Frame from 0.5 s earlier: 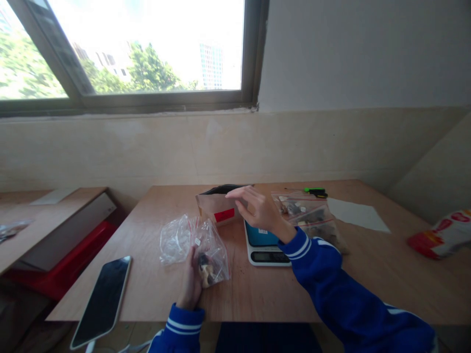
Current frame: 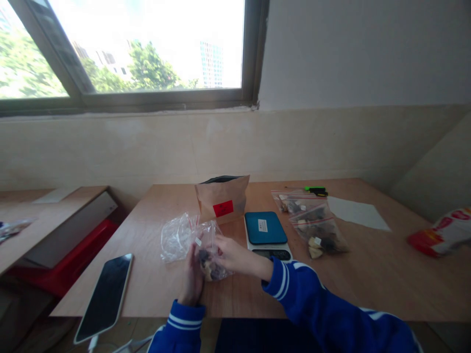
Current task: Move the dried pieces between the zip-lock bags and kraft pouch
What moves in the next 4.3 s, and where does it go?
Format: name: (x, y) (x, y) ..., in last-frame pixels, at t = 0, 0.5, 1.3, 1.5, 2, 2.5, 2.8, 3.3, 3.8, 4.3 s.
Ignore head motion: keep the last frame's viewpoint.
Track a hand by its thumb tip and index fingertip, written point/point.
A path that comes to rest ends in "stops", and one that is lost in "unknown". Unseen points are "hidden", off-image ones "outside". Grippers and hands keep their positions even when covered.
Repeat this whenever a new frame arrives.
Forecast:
kraft paper pouch with red label: (222, 200) (222, 200) (222, 200) (222, 200) (222, 200) (220, 209) (221, 212) (223, 201) stops
clear zip-lock bag: (210, 251) (210, 253) (212, 254) (207, 253) (208, 254) (207, 253) (207, 253) (182, 237) stops
clear zip-lock bag: (322, 238) (322, 238) (322, 238) (322, 238) (322, 238) (322, 238) (322, 238) (322, 238) (322, 238) (338, 236)
handful of dried pieces: (210, 266) (208, 266) (219, 241) (225, 226) (224, 181) hidden hidden hidden hidden hidden
left hand: (197, 244)/(203, 233) (197, 243)/(204, 234) (197, 243)/(204, 233) (195, 244)/(201, 236) (194, 245)/(201, 236) (195, 245)/(199, 236) (195, 244)/(200, 235) (165, 227)/(169, 228) (178, 226)/(177, 216) (184, 229)/(182, 220)
right hand: (210, 261)/(202, 254) (207, 280)/(200, 269) (216, 253)/(209, 241) (228, 232)/(218, 219) (230, 182)/(218, 176) (234, 202)/(225, 199) (233, 208)/(227, 204) (238, 205)/(230, 192) (295, 225)/(291, 217) (321, 243)/(317, 239)

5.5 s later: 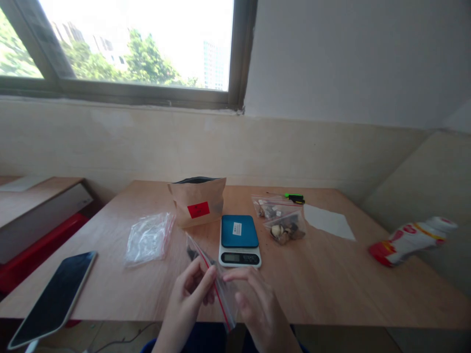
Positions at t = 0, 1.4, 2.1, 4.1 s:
clear zip-lock bag: (210, 277) (204, 268) (176, 248) (178, 243)
handful of dark dried pieces: hidden hidden (179, 245) (199, 191)
left hand: (222, 269)/(215, 284) (194, 260)/(208, 252) (177, 252)/(176, 242) (171, 252)/(176, 244)
right hand: (238, 292)/(226, 282) (227, 238)/(228, 242) (180, 250)/(181, 241) (201, 190)/(194, 183)

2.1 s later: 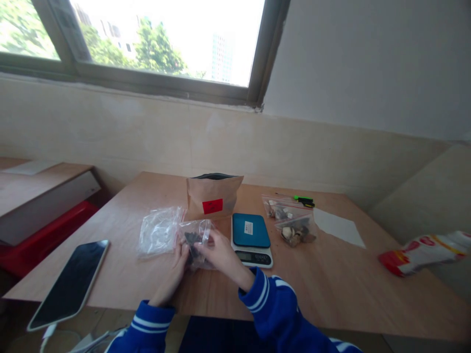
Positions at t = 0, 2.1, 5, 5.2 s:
handful of dark dried pieces: (194, 241) (220, 188) hidden hidden
left hand: (190, 247)/(187, 237) (185, 247)/(187, 239) (182, 247)/(192, 245) (182, 246)/(192, 245)
right hand: (195, 246)/(195, 237) (223, 188)/(215, 180) (223, 165)/(219, 170) (222, 171)/(219, 174)

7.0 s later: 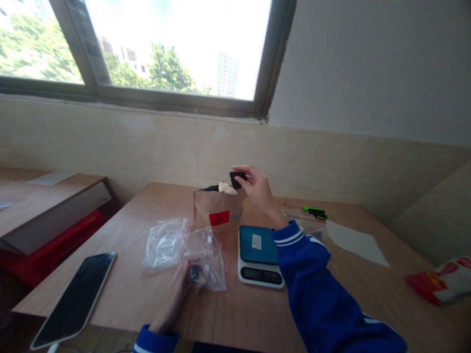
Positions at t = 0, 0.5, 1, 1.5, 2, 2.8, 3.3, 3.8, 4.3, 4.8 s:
handful of pale and dark dried slices: (233, 183) (223, 182) (227, 188) (231, 178) hidden hidden hidden hidden hidden hidden
small handful of dried pieces: (197, 274) (197, 275) (196, 275) (197, 275) (196, 274) (196, 274) (196, 274) (196, 274) (200, 274) (222, 248)
right hand: (237, 177)/(233, 169) (224, 181)/(220, 172) (222, 194)/(215, 185) (231, 179)/(222, 169) (226, 191)/(220, 182) (229, 205)/(221, 203) (226, 237)/(222, 241) (199, 276)/(188, 274) (203, 279)/(192, 279) (223, 253)/(218, 249)

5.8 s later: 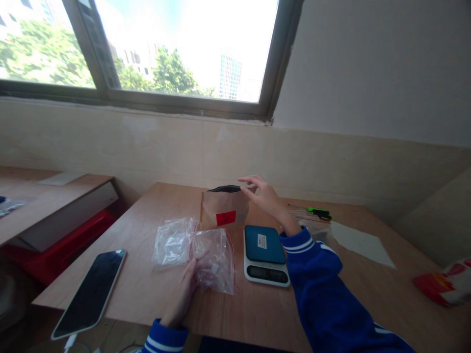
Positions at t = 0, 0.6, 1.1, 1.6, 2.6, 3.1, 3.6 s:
clear zip-lock bag: (214, 260) (176, 242) stops
clear zip-lock bag: (317, 236) (317, 236) (330, 250) (319, 294) (252, 280) (271, 291) (260, 286)
left hand: (197, 259)/(206, 252) (160, 229)/(145, 227) (179, 243)/(181, 234) (251, 263)/(254, 284) (239, 286)/(236, 297) (235, 284)/(236, 289) (239, 289)/(238, 300)
right hand: (243, 188)/(237, 182) (300, 243)/(298, 233) (308, 252)/(305, 248) (291, 293)/(280, 304) (237, 298)/(236, 291) (254, 280)/(246, 281) (234, 297)/(237, 303)

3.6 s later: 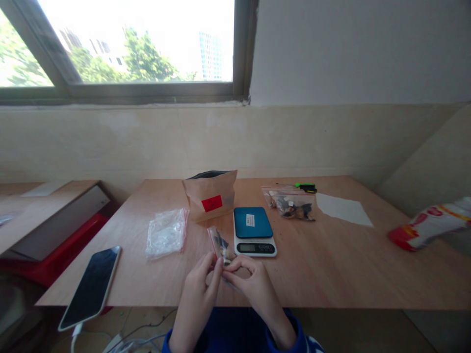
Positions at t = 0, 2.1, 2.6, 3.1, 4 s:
kraft paper pouch with red label: (210, 195) (210, 195) (210, 195) (210, 195) (206, 207)
clear zip-lock bag: (223, 253) (201, 250) (199, 251) (197, 252) (194, 254)
brown and black dried pieces: hidden hidden (207, 233) (218, 159) (212, 200)
left hand: (224, 263)/(224, 272) (192, 245)/(200, 237) unknown
right hand: (219, 270)/(224, 275) (197, 251)/(196, 244) (207, 236)/(210, 227) (220, 166)/(220, 156) (219, 206)/(209, 202)

